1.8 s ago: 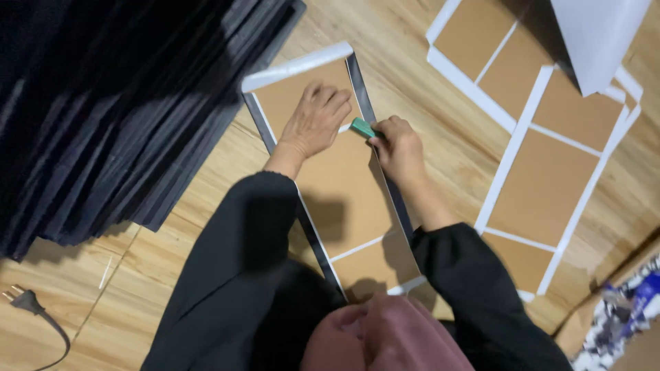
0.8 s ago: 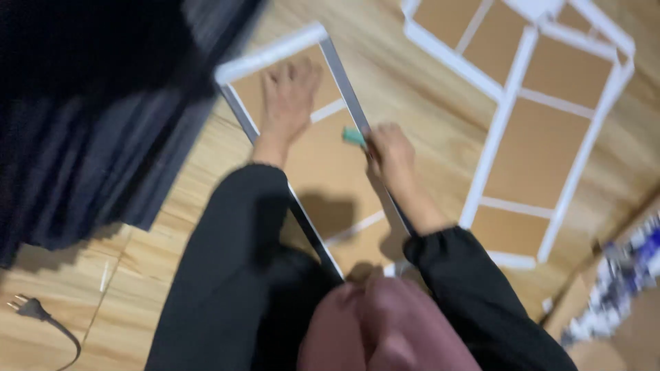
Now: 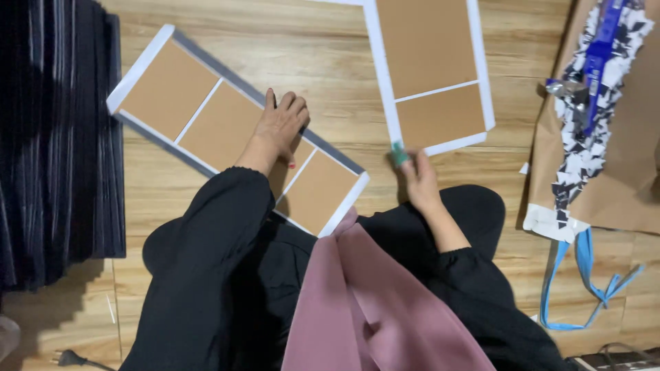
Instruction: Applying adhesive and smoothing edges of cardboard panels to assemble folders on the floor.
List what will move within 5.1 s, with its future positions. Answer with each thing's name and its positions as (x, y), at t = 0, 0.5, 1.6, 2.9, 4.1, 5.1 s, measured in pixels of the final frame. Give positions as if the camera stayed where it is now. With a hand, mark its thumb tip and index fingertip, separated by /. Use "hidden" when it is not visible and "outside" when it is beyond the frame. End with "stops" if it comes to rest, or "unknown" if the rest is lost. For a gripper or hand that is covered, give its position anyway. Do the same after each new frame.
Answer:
small green smoothing tool: (399, 155) (388, 128) (339, 146) (333, 62) (449, 117) (362, 90)
brown cardboard folder panel: (237, 132) (251, 136) (227, 145) (231, 150) (279, 58) (240, 137)
left hand: (291, 167)/(302, 118) (292, 111)/(269, 85) (340, 117)/(350, 95) (308, 117)/(317, 83) outside (339, 145)/(354, 116)
right hand: (404, 163)/(405, 154) (362, 139)/(373, 137) (333, 160)/(347, 127) (336, 77)/(338, 70) (496, 104)/(425, 95) (364, 94)/(363, 81)

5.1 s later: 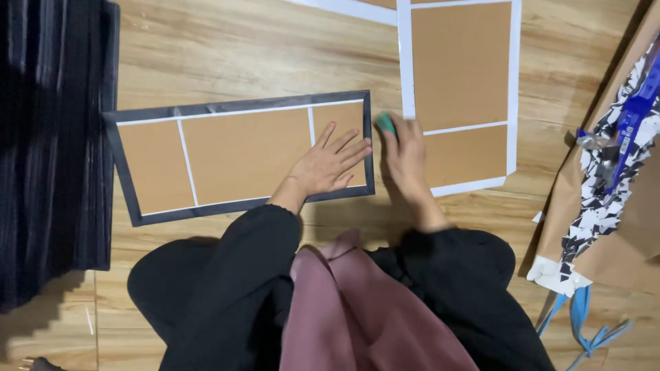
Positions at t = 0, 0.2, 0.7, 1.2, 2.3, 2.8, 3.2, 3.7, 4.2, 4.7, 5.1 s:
small green smoothing tool: (386, 125) (366, 92) (367, 99) (365, 212) (346, 143) (426, 136) (485, 132) (385, 185) (423, 86) (373, 163) (360, 201)
brown cardboard folder panel: (245, 157) (244, 157) (245, 157) (241, 159) (266, 197) hidden hidden hidden hidden hidden hidden
brown cardboard folder panel: (460, 67) (460, 67) (460, 67) (460, 67) (460, 67) (460, 67) (463, 63) (411, 92) (319, 146) (266, 129) (265, 123)
left hand: (351, 176)/(372, 149) (351, 174)/(370, 150) (352, 168)/(367, 145) (343, 152)/(359, 125) (217, 190)/(214, 134) (75, 156)/(29, 81) unknown
right hand: (387, 131)/(388, 115) (370, 104)/(372, 88) (370, 109)/(373, 99) (364, 217)/(364, 205) (348, 169)/(349, 132) outside (471, 126)/(502, 123) (375, 196)/(389, 189) (394, 111)/(417, 81) (354, 188)/(383, 161) (354, 211)/(361, 180)

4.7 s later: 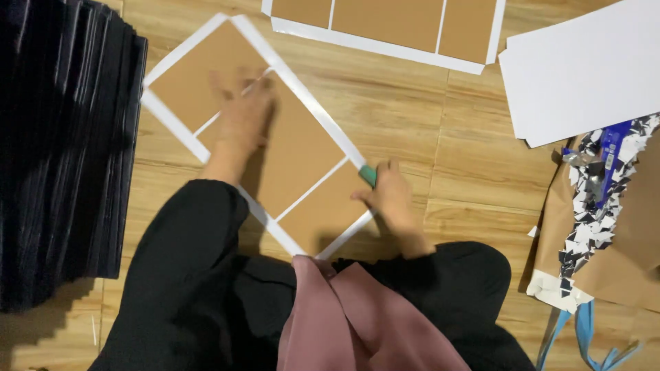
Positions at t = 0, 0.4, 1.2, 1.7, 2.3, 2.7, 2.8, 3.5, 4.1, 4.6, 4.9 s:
small green smoothing tool: (369, 176) (358, 212) (340, 190) (333, 163) (327, 159) (306, 161) (304, 117) (282, 80) (280, 118) (247, 65) (280, 95)
brown cardboard folder panel: (270, 144) (270, 139) (255, 148) (258, 148) (264, 162) (258, 162) (258, 159) (258, 162) (260, 164) (250, 155) (252, 157)
left hand: (259, 98)/(263, 90) (327, 141)/(338, 143) (314, 177)/(323, 158) (311, 172)/(320, 155) (288, 128)/(294, 115) (284, 120)/(285, 116) (282, 120)/(283, 115) (265, 100)/(268, 95) (262, 87)/(270, 67) (233, 80)/(238, 79) (226, 76)/(230, 64)
right hand: (352, 199)/(379, 175) (352, 222)/(359, 193) (349, 196)/(344, 188) (344, 178)/(341, 169) (338, 164)/(333, 156) (318, 154)/(318, 152) (315, 134)/(313, 129) (289, 93)/(289, 82) (288, 116)/(291, 109) (260, 64)/(250, 54) (298, 110)/(297, 105)

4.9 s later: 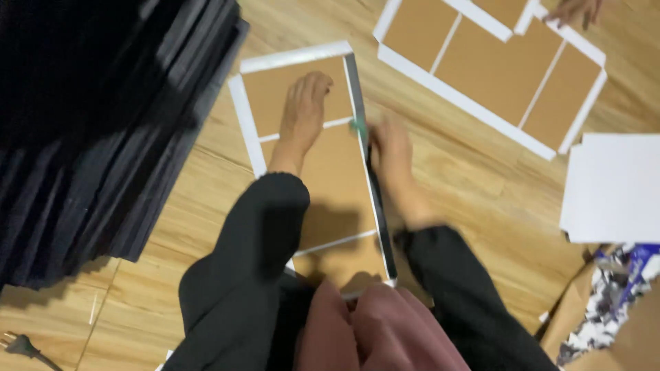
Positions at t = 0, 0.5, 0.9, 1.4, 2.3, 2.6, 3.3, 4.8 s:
small green smoothing tool: (359, 127) (387, 252) (472, 296) (508, 322) (407, 272) (422, 222) (394, 216) (357, 151)
brown cardboard folder panel: (320, 185) (321, 187) (324, 194) (464, 307) (349, 183) (345, 197) (335, 199) (327, 200)
left hand: (323, 99)/(333, 90) (353, 257)/(402, 222) (383, 238)/(399, 226) (523, 255)/(527, 217) (358, 218)/(410, 201) (378, 229)/(399, 201) (370, 213)/(387, 195) (318, 130)/(349, 105)
right hand: (371, 147)/(372, 142) (392, 267)/(393, 265) (466, 307)/(477, 299) (528, 317)/(500, 280) (408, 278)/(419, 250) (420, 234)/(421, 219) (395, 225)/(399, 219) (362, 153)/(363, 146)

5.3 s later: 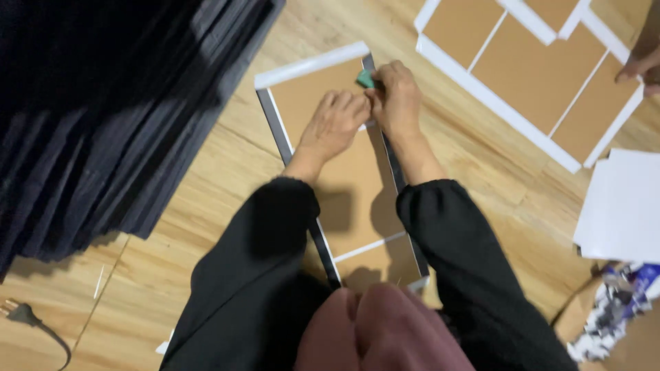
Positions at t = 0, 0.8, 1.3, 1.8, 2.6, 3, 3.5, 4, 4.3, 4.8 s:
small green smoothing tool: (366, 79) (417, 218) (454, 274) (484, 272) (454, 202) (439, 198) (429, 238) (444, 170) (415, 269) (491, 313)
brown cardboard folder panel: (345, 185) (356, 199) (337, 198) (367, 208) (331, 213) (324, 203) (320, 205) (324, 210) (330, 212) (379, 216)
left hand: (354, 113)/(364, 105) (381, 236)/(425, 190) (379, 219)/(404, 190) (422, 208)/(398, 175) (422, 253)/(443, 232) (418, 244)/(431, 229) (412, 228)/(430, 216) (409, 224)/(440, 212) (424, 239)/(452, 215) (466, 183)/(461, 179)
right hand: (371, 90)/(375, 80) (414, 228)/(422, 221) (451, 282)/(462, 269) (467, 266)/(470, 267) (451, 207)/(462, 199) (440, 205)/(446, 200) (431, 248)/(433, 245) (448, 184)/(453, 182) (422, 275)/(421, 271) (511, 311)/(492, 287)

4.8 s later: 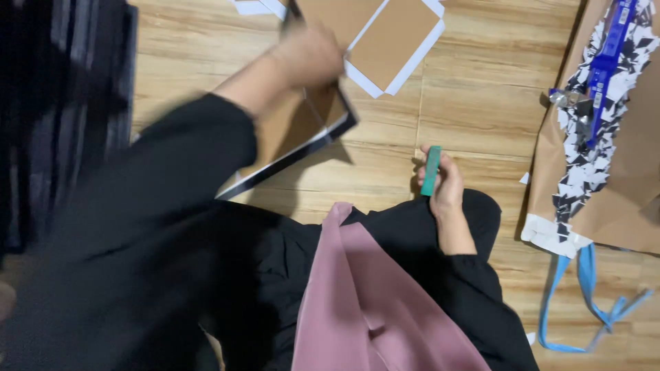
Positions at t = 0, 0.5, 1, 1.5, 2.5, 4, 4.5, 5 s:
small green smoothing tool: (431, 170) (429, 142) (366, 133) (373, 116) (346, 146) hidden (306, 31) outside
brown cardboard folder panel: (284, 129) (284, 83) (249, 133) (247, 138) (246, 138) outside hidden hidden
left hand: (334, 63)/(330, 62) (99, 10)/outside (308, 169)/(318, 121) (325, 143)/(360, 132) (334, 130)/(354, 112) outside outside unknown
right hand: (442, 157)/(424, 148) (470, 129)/(431, 136) (355, 145)/(365, 127) (379, 118)/(378, 117) (350, 151)/(352, 148) unknown

